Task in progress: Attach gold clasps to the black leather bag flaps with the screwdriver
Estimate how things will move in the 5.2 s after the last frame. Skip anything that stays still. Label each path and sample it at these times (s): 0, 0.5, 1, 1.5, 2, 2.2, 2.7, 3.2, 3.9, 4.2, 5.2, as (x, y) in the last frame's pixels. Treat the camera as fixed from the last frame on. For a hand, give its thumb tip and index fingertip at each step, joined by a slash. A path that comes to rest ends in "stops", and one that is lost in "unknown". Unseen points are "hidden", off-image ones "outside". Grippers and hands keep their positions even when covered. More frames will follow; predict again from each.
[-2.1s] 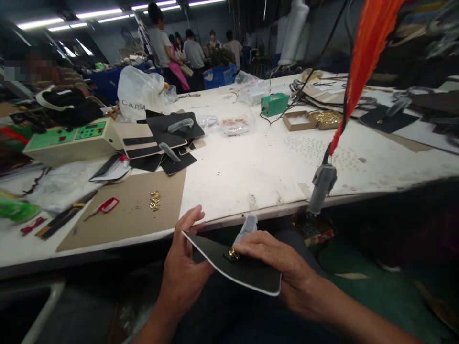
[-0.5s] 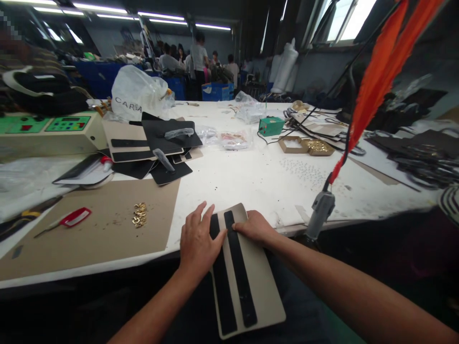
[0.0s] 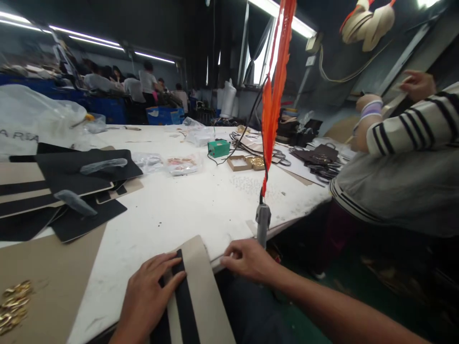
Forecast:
black leather bag flap with striped beige back and wrapped handle: (199, 311) (194, 295) (193, 294) (188, 322) (188, 334) (189, 336) (186, 340) (189, 338) (191, 331) (190, 335) (185, 336)
gray electric screwdriver: (263, 225) (263, 225) (263, 225) (263, 225) (263, 225) (263, 225) (263, 225) (263, 225) (266, 228) (254, 228) (197, 227)
small silver screw: hidden hidden hidden hidden hidden (193, 268) hidden hidden (181, 268) stops
right hand: (223, 261)/(226, 262) (258, 200)/(257, 199) (251, 199)/(251, 200) (248, 196)/(251, 200) (257, 259)/(261, 257) (194, 267)/(195, 273) (181, 269)/(181, 273) (183, 266)/(184, 270) (263, 238)/(271, 233) unknown

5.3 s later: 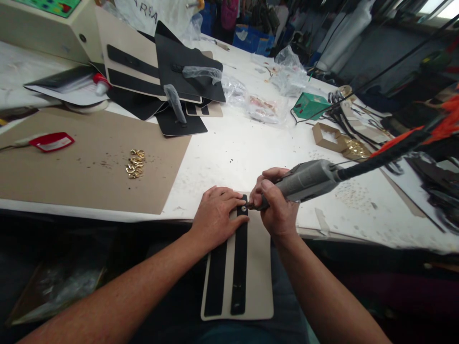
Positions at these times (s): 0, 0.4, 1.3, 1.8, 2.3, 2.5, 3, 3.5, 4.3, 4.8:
black leather bag flap with striped beige back and wrapped handle: (238, 260) (238, 262) (238, 268) (244, 252) (247, 269) (245, 285) (196, 324) (201, 263) (199, 262) (208, 275)
gray electric screwdriver: (301, 183) (293, 184) (267, 176) (312, 200) (325, 215) stops
gold clasp: hidden hidden hidden hidden hidden hidden hidden hidden (127, 178) (212, 223)
right hand: (263, 182)/(270, 176) (255, 185)/(259, 194) (249, 183)/(252, 190) (315, 202)/(314, 204) (288, 271)/(272, 259) (275, 282)/(263, 277) (237, 272)/(238, 269) (134, 169)/(142, 177) (133, 181)/(128, 182) (211, 228)/(213, 227)

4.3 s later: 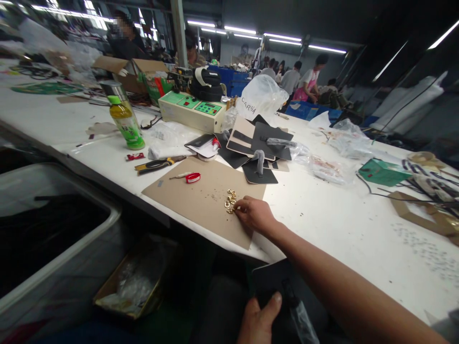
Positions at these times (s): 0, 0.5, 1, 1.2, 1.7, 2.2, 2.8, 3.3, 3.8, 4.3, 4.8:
black leather bag flap with striped beige back and wrapped handle: (290, 308) (312, 327) outside outside outside outside outside outside (336, 339) (321, 332) (326, 323)
gold clasp: (234, 207) (325, 271) (387, 337) outside outside outside outside outside hidden hidden hidden
left hand: (278, 292)/(278, 292) (294, 295)/(292, 286) outside/(346, 318) outside/(363, 336) outside unknown
right hand: (237, 211)/(234, 210) (327, 276)/(323, 275) outside/(385, 343) outside outside outside unknown

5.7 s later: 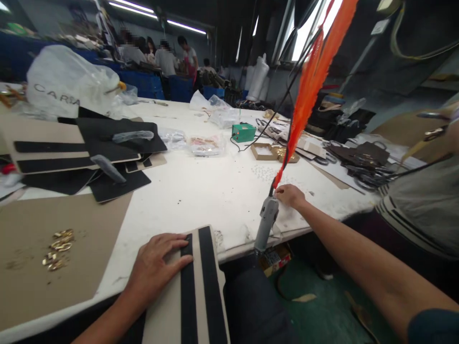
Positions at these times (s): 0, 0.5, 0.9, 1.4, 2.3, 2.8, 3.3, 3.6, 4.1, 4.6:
black leather bag flap with striped beige back and wrapped handle: (186, 301) (183, 330) (183, 333) (183, 335) (183, 327) (197, 276) (185, 332) (182, 337) stops
gray electric screwdriver: (266, 224) (266, 224) (266, 224) (266, 224) (266, 224) (263, 219) (210, 218) (200, 217) (197, 222) (188, 224)
small silver screw: hidden hidden (240, 255) (218, 255) (183, 254) (185, 248) (185, 256) stops
right hand: (278, 195)/(276, 196) (283, 189)/(283, 195) (242, 258)/(245, 256) (186, 257)/(185, 262) (213, 247)/(210, 253) (255, 224)/(260, 219) (177, 227)/(187, 212) (168, 228)/(177, 215) (164, 234)/(172, 226) (154, 247)/(165, 251)

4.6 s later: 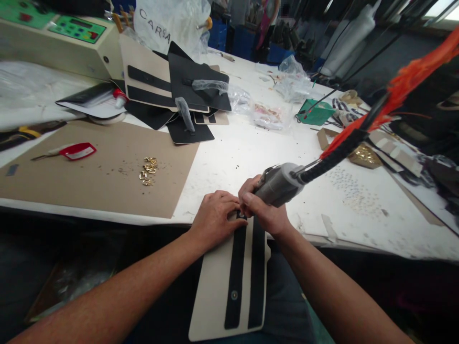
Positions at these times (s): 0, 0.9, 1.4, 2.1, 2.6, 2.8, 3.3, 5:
black leather bag flap with striped beige back and wrapped handle: (231, 273) (233, 270) (237, 269) (241, 260) (267, 304) (267, 303) (274, 311) (278, 327)
gray electric screwdriver: (277, 187) (320, 178) (347, 234) (352, 235) stops
gold clasp: hidden hidden hidden (246, 232) (285, 252) (278, 252) hidden hidden
left hand: (244, 221)/(245, 210) (245, 222)/(245, 210) (244, 219)/(242, 205) (245, 247)/(237, 229) (271, 263)/(262, 238) (268, 264)/(262, 239) (266, 250)/(261, 231) (309, 330)/(283, 273)
right hand: (241, 195)/(247, 203) (284, 184)/(281, 183) (345, 246)/(357, 232) (248, 340)/(233, 309) (286, 261)/(291, 255) (276, 256)/(282, 259) (280, 256)/(273, 251) (288, 278)/(274, 271)

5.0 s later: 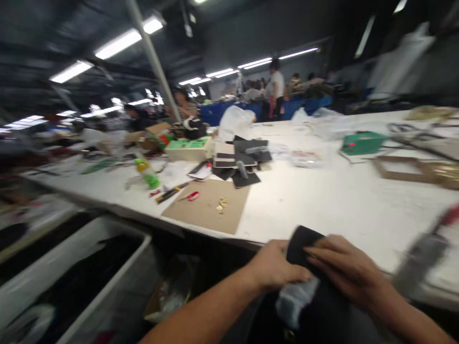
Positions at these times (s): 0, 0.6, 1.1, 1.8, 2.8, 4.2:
black leather bag flap with striped beige back and wrapped handle: (308, 291) (321, 288) (316, 264) (302, 251) stops
gold clasp: (289, 334) (333, 334) (320, 282) (316, 272) hidden (314, 267)
gold clasp: hidden (315, 241) (305, 233) (294, 225) hidden (297, 215)
left hand: (326, 289)/(316, 266) (321, 250)/(312, 240) (308, 269)/(308, 265) (308, 265)/(304, 260) (305, 260)/(304, 261) (307, 250)/(304, 249)
right hand: (311, 259)/(302, 255) (347, 243)/(341, 233) (341, 243)/(345, 237) (316, 275)/(312, 270) (310, 274)/(302, 270) (319, 257)/(320, 253)

